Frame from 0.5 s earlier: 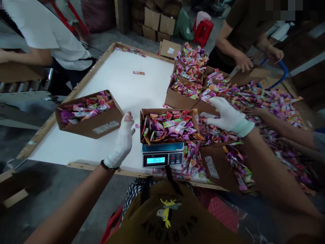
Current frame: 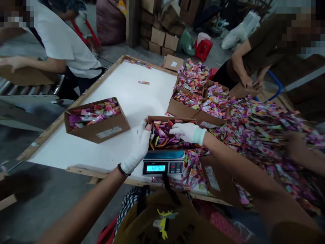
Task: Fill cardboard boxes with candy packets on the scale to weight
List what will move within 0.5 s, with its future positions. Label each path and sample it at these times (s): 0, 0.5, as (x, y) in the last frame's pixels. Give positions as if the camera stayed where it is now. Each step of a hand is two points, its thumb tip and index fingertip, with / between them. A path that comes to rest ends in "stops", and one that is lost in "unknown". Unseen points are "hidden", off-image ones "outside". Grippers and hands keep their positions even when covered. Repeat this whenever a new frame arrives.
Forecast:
left hand: (149, 126)/(150, 118) (124, 129)/(127, 123)

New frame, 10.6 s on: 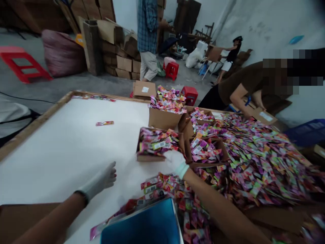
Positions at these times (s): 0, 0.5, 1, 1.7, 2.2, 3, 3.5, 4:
cardboard box of candy packets: (159, 144) (162, 175) outside hidden hidden hidden hidden hidden
right hand: (164, 160)/(163, 160) (178, 200)/(174, 199) outside outside outside outside outside outside

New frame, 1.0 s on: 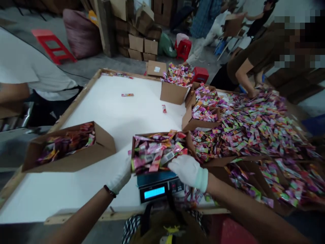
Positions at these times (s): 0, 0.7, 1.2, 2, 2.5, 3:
cardboard box of candy packets: (159, 153) (161, 165) stops
left hand: (139, 157)/(142, 155) (111, 158)/(120, 155) (119, 159)/(127, 153) (114, 155)/(121, 150) (117, 159)/(125, 153) (112, 160)/(119, 156)
right hand: (174, 170)/(171, 171) (174, 153)/(158, 140) (174, 150)/(168, 147) (179, 160)/(172, 149) (210, 148)/(206, 142) (174, 164)/(165, 147)

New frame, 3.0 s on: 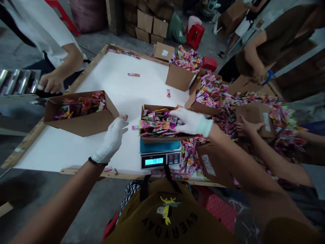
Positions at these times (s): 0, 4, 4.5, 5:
right hand: (174, 129)/(169, 115) (191, 115)/(186, 112) unknown

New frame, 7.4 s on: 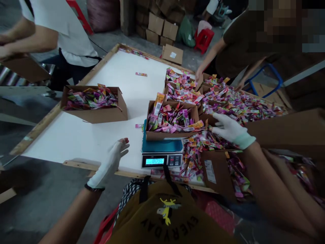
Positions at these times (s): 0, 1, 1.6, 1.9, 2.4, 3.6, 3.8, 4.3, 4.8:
orange and pink candy packet: (158, 104) (158, 104) (158, 104) (158, 104) (158, 104) (202, 119) (212, 123) hidden hidden
left hand: (123, 140)/(126, 141) (128, 139)/(130, 139) (128, 138)/(129, 138) (119, 142)/(122, 142) (132, 138)/(133, 139) (121, 146)/(122, 146) (123, 146)/(124, 146) (130, 109)/(132, 110) (128, 115)/(130, 115)
right hand: (209, 128)/(207, 117) (220, 120)/(218, 119) (176, 128)/(175, 126) (185, 114)/(185, 113) (210, 125)/(210, 123) unknown

